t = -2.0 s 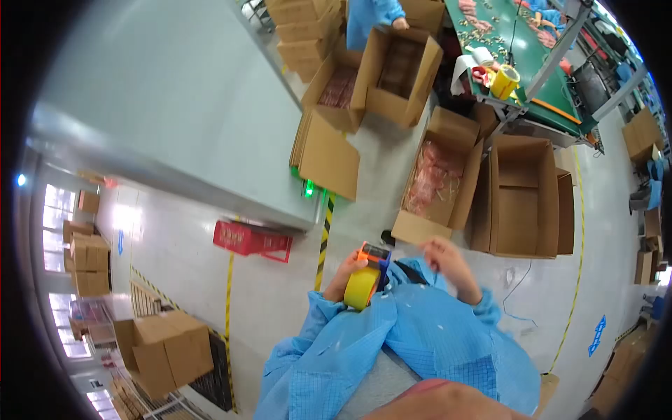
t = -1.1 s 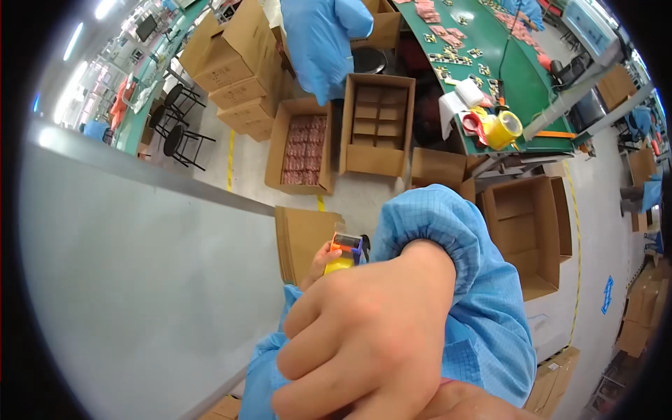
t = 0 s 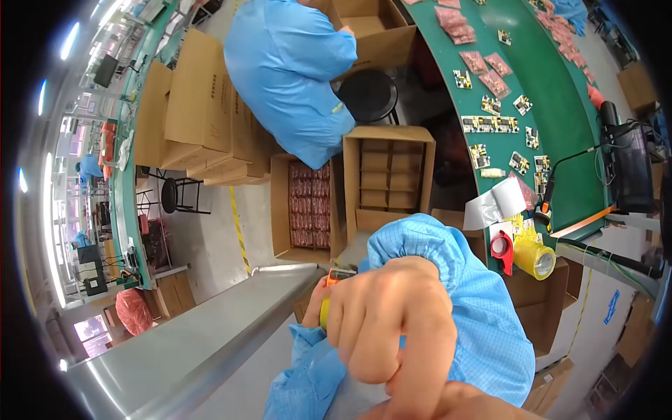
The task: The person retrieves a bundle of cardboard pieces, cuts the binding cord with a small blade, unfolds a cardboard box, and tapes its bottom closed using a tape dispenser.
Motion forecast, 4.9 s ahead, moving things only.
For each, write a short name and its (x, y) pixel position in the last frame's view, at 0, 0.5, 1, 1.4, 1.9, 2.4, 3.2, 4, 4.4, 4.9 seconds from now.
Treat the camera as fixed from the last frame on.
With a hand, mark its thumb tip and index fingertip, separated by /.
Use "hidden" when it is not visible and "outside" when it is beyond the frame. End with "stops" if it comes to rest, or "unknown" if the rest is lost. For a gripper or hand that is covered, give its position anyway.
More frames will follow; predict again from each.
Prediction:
tape dispenser with yellow tape roll: (333, 291) (330, 273) (326, 274) (329, 273) (336, 278) (338, 304) (332, 358) (405, 419) outside outside
left hand: (323, 284)/(327, 279) (319, 282)/(324, 277) (320, 285)/(324, 280) (323, 285)/(327, 280) (326, 289)/(330, 284) (326, 296)/(331, 289) (329, 351)/(337, 345) (413, 416)/(415, 414) outside outside
right hand: (395, 386)/outside (361, 302)/(332, 331) (385, 318)/(372, 347) (418, 314)/(420, 335) (441, 344)/(434, 366) (404, 407)/(395, 419) (404, 331)/(402, 330) (417, 409)/(416, 407) outside outside

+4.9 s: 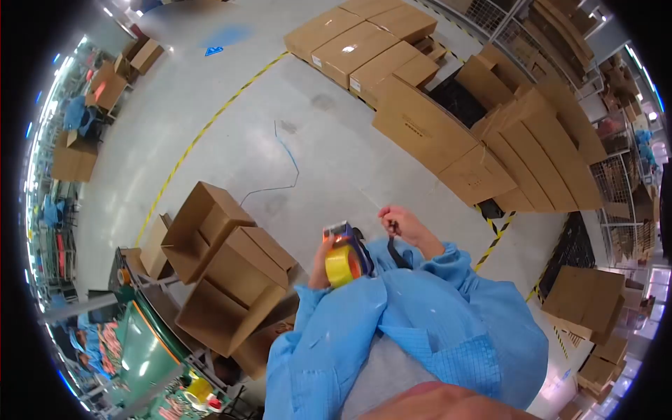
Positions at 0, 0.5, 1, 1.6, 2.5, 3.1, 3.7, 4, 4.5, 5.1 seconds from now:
tape dispenser with yellow tape roll: (344, 257) (291, 57) (228, 12) outside outside outside outside outside outside outside
left hand: (331, 237)/(348, 238) (287, 40)/(299, 47) (225, 7)/(232, 5) outside outside outside outside outside outside outside
right hand: (386, 217)/(381, 217) (302, 57)/(305, 64) (236, 16)/(239, 18) outside outside outside outside outside outside outside

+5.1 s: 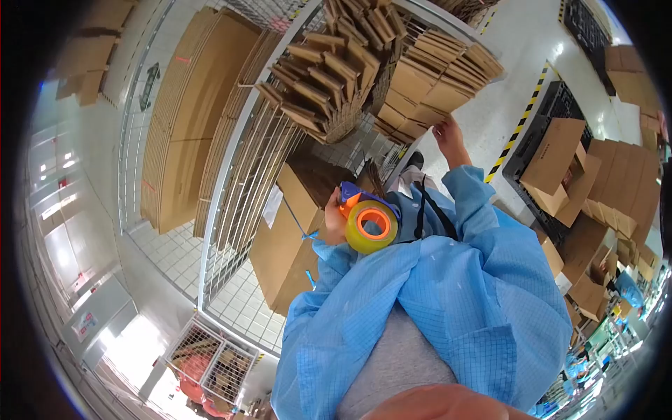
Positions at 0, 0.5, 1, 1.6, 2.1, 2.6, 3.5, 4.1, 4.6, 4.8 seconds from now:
tape dispenser with yellow tape roll: (369, 220) (347, 227) (376, 258) (408, 364) (414, 394) (433, 409) (512, 392) (564, 360) (602, 323) (613, 302)
tied bundle of cardboard pieces: (433, 86) (462, 89) (542, 387) outside outside outside (510, 414) (571, 376) (615, 332) (630, 315)
left hand: (337, 188)/(349, 190) (313, 202)/(326, 201) (369, 221)/(380, 230) (434, 359)/(430, 363) (428, 393)/(425, 394) (444, 407)/(440, 408) (522, 387)/(520, 387) (572, 353)/(572, 355) (609, 316)/(608, 317) (621, 295)/(620, 295)
right hand: (444, 114)/(439, 113) (481, 138)/(472, 132) (514, 409)/(536, 395) outside outside outside outside/(501, 419) (562, 381)/(563, 380) (608, 342)/(609, 338) (624, 326)/(624, 322)

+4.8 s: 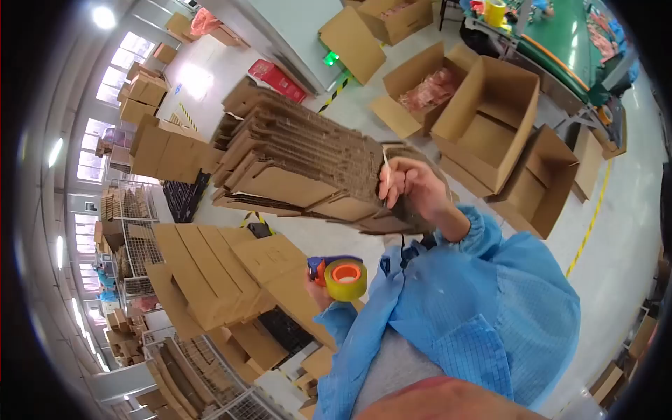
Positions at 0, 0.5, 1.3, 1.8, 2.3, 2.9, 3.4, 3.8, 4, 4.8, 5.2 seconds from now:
tape dispenser with yellow tape roll: (341, 276) (270, 113) (313, 9) outside outside outside outside outside outside (450, 20) (449, 24)
tied bundle of cardboard pieces: (320, 168) (277, 1) outside outside (450, 21) (460, 25) (465, 27) (462, 36) (477, 1) (466, 19) (466, 32)
left hand: (303, 267)/(312, 259) (251, 99)/(263, 96) outside outside outside outside outside outside outside (457, 21)/(460, 25) (455, 35)/(460, 36)
right hand: (411, 173)/(385, 178) (315, 15)/(302, 18) outside outside (444, 17)/(440, 19) (461, 24)/(459, 33) (464, 28)/(468, 34) (456, 39)/(456, 39) outside outside outside

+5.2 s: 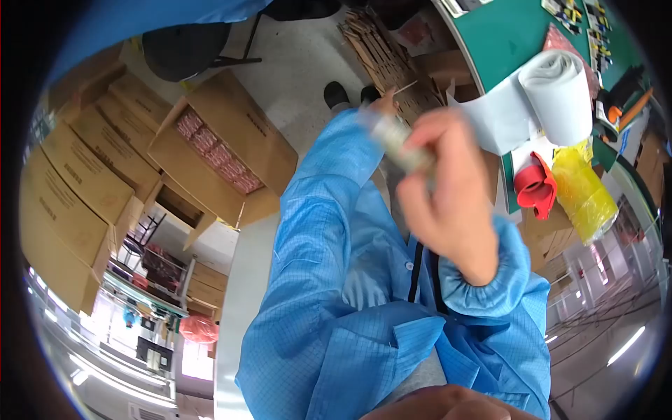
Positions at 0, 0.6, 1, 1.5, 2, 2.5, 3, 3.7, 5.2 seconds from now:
tied bundle of cardboard pieces: (391, 65) (393, 72) (394, 77) (396, 79) (394, 85) (398, 91) (397, 93) (403, 92) (407, 98)
small blade with tape-wrapped handle: (397, 142) (415, 109) (407, 110) (399, 111) (416, 108) (408, 105) (405, 104) (406, 103) (404, 158)
left hand: (398, 103)/(396, 87) (397, 107)/(396, 96) (397, 106)/(396, 97) (396, 111)/(398, 98) (395, 115)/(398, 100) (394, 114)/(397, 105) (395, 118)/(397, 105) stops
right hand: (427, 171)/(419, 142) (417, 111)/(415, 109) (407, 110)/(403, 109) (395, 106)/(397, 111) (403, 117)/(406, 123) (403, 110)/(408, 115) (396, 106)/(399, 109) (392, 100)/(401, 108) (392, 148)/(388, 159)

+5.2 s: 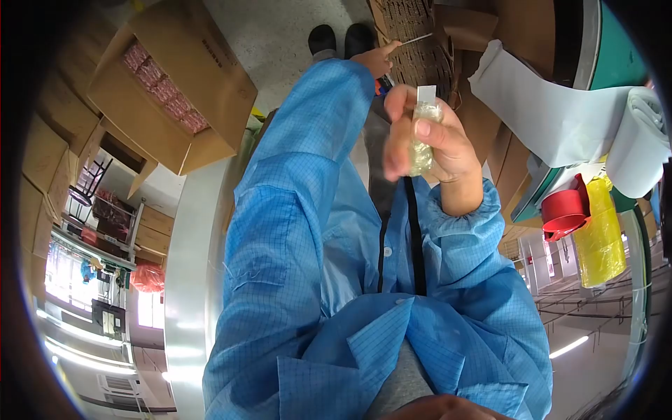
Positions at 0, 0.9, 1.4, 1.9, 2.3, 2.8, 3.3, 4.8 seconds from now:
tape dispenser with yellow tape roll: (381, 85) (383, 84) (382, 88) (384, 91) (383, 92) (396, 96) (360, 104) (386, 213)
tied bundle of cardboard pieces: (415, 44) (408, 37) (407, 36) (410, 34) (411, 34) (452, 41) (437, 55) (462, 175)
small blade with tape-wrapped handle: (423, 130) (415, 57) (412, 52) (412, 49) (414, 50) (439, 69) (433, 127) (478, 225)
left hand: (391, 65)/(400, 43) (391, 61)/(398, 44) (394, 62)/(400, 46) (392, 67)/(397, 45) (387, 71)/(402, 47) (399, 77)/(430, 59) (362, 86)/(382, 66) (389, 180)/(395, 177)
right hand: (417, 112)/(398, 127) (405, 60)/(405, 64) (404, 55)/(407, 67) (398, 46)/(403, 62) (397, 54)/(404, 56) (419, 69)/(425, 78) (424, 113)/(425, 122) (473, 218)/(481, 212)

